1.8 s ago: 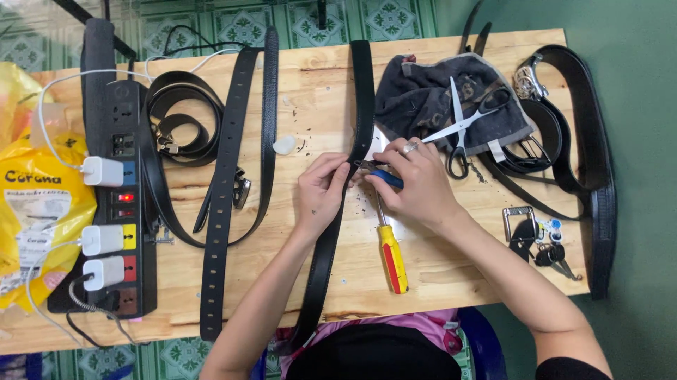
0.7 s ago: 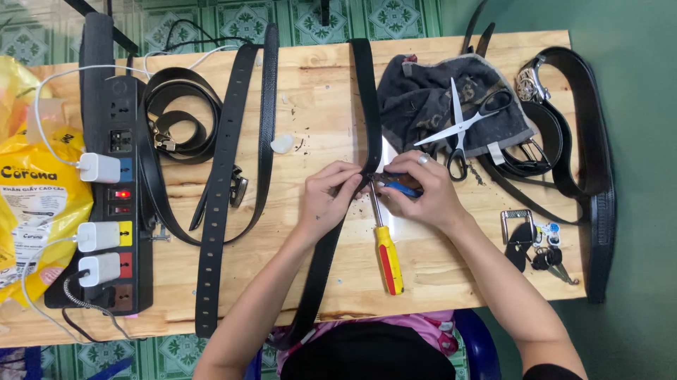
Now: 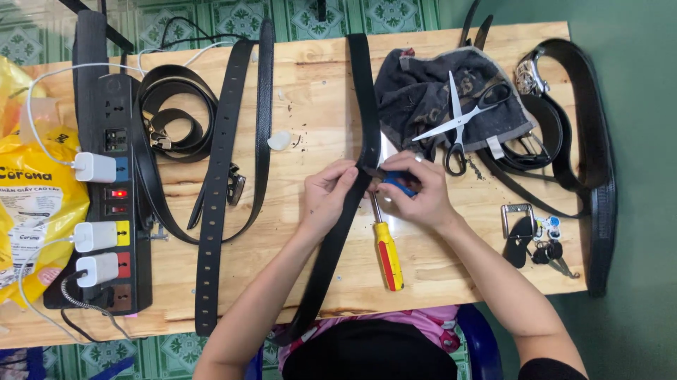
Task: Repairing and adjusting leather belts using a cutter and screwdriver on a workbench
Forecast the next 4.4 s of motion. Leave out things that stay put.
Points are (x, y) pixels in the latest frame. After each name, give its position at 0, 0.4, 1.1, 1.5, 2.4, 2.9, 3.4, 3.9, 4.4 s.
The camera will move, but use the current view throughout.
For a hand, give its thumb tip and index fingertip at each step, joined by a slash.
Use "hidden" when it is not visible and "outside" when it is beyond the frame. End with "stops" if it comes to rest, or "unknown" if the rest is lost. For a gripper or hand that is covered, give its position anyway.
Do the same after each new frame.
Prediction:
long black leather belt strap: (352, 198) (349, 193) (352, 192) (352, 193) (348, 197) (335, 192) (333, 196) (340, 196) (347, 196)
left hand: (362, 169)/(370, 162) (354, 166)/(363, 163) (357, 167)/(360, 160) (356, 166)/(363, 163) (352, 163)/(361, 161) (343, 163)/(344, 159) (335, 171)/(345, 166) (343, 178)/(353, 171) (353, 179)/(362, 169)
right hand: (374, 184)/(380, 170) (375, 178)/(387, 160) (373, 180)/(383, 164) (379, 175)/(389, 160) (388, 174)/(398, 160) (390, 170)/(403, 153) (384, 169)/(395, 153) (379, 181)/(389, 163) (372, 188)/(376, 175)

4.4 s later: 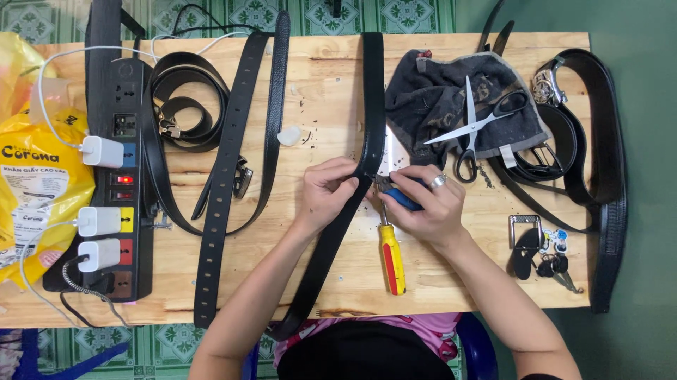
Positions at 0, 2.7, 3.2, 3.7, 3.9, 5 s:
long black leather belt strap: (357, 196) (344, 193) (342, 197) stops
blue-handled cutter pliers: (395, 191) (409, 175) (409, 175) (409, 175) (409, 175) (387, 182)
left hand: (363, 180)/(373, 170) (344, 169)/(349, 149) (343, 167)/(347, 149) (347, 170)/(349, 151) (363, 179)/(353, 152) (366, 176)/(363, 157)

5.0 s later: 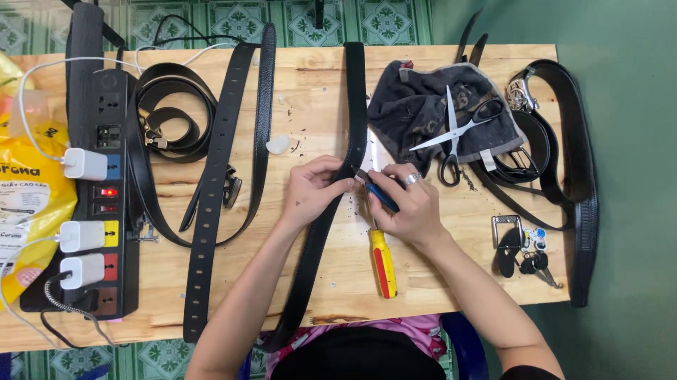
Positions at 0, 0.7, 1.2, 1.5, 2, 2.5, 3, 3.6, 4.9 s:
long black leather belt strap: (331, 205) (340, 199) (344, 199) (347, 198) (346, 201) (339, 205) (343, 198) (336, 204) (348, 192)
blue-handled cutter pliers: (377, 188) (380, 188) (379, 185) (386, 186) (387, 197) (398, 183) (407, 176) (410, 178) (389, 186)
left hand: (356, 182)/(352, 165) (357, 184)/(363, 166) (356, 184)/(363, 165) (357, 185)/(365, 166) (360, 186)/(368, 167) (345, 174)/(343, 154) (343, 167)/(353, 158) (351, 183)/(352, 157) (364, 191)/(353, 159)
right hand: (371, 193)/(369, 177) (371, 187)/(375, 177) (371, 187)/(375, 176) (373, 186)/(376, 175) (384, 185)/(376, 180) (408, 172)/(400, 157) (392, 186)/(402, 158) (409, 179)/(404, 157) (379, 193)/(381, 177)

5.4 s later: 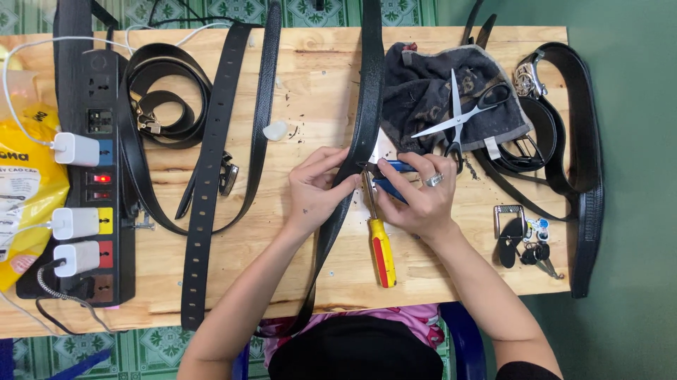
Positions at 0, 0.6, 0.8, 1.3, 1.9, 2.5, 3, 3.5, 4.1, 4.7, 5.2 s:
left hand: (361, 176)/(351, 145) (358, 177)/(351, 146) (359, 176)/(350, 145) (360, 177)/(350, 143) (360, 176)/(349, 143) (359, 174)/(347, 140) (361, 175)/(350, 142) (358, 174)/(350, 141) (360, 176)/(353, 143) (363, 176)/(352, 142) (353, 162)/(348, 146)
right hand: (377, 179)/(378, 162) (375, 182)/(375, 167) (374, 184)/(375, 167) (375, 179)/(379, 161) (369, 179)/(372, 162) (372, 176)/(377, 157) (373, 178)/(377, 159) (372, 179)/(372, 165) (374, 176)/(375, 160) (383, 167)/(392, 148) (381, 169)/(390, 151)

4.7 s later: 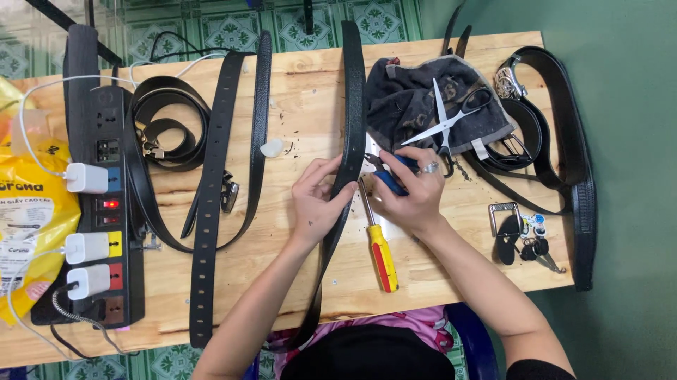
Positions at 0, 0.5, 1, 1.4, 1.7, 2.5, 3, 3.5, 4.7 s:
blue-handled cutter pliers: (388, 171) (388, 173) (386, 173) (383, 175) (384, 175) (383, 173) (379, 174) (374, 177) (368, 180)
left hand: (356, 182)/(343, 150) (346, 169)/(340, 155) (346, 172)/(343, 160) (360, 185)/(349, 154) (357, 179)/(345, 153) (317, 162)/(330, 168) (353, 176)/(330, 153) (349, 175)/(327, 158) (345, 174)/(325, 160)
right hand: (374, 171)/(380, 153) (372, 173)/(379, 155) (371, 176)/(376, 158) (371, 180)/(371, 164) (370, 178)/(371, 163) (373, 179)/(369, 159) (372, 176)/(369, 161) (366, 182)/(362, 166) (358, 185)/(358, 171)

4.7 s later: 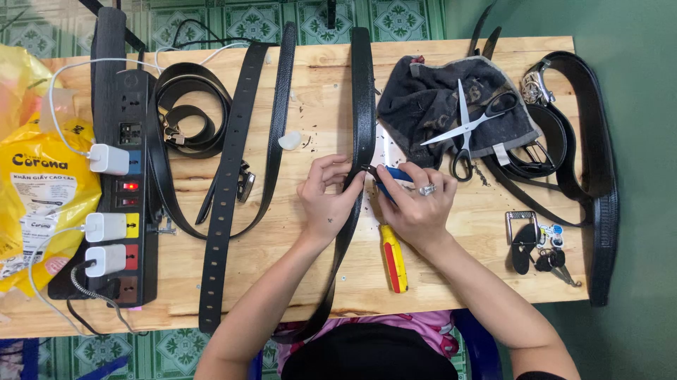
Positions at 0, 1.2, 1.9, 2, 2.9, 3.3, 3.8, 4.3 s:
left hand: (363, 171)/(344, 156) (369, 174)/(346, 146) (366, 174)/(348, 148) (367, 174)/(348, 148) (367, 173)/(348, 145) (365, 174)/(352, 147) (371, 176)/(358, 146) (357, 163)/(342, 138)
right hand: (376, 183)/(377, 169) (379, 184)/(380, 168) (383, 180)/(380, 165) (383, 181)/(381, 165) (382, 179)/(384, 161) (377, 179)/(377, 163) (379, 183)/(381, 165) (386, 175)/(389, 155)

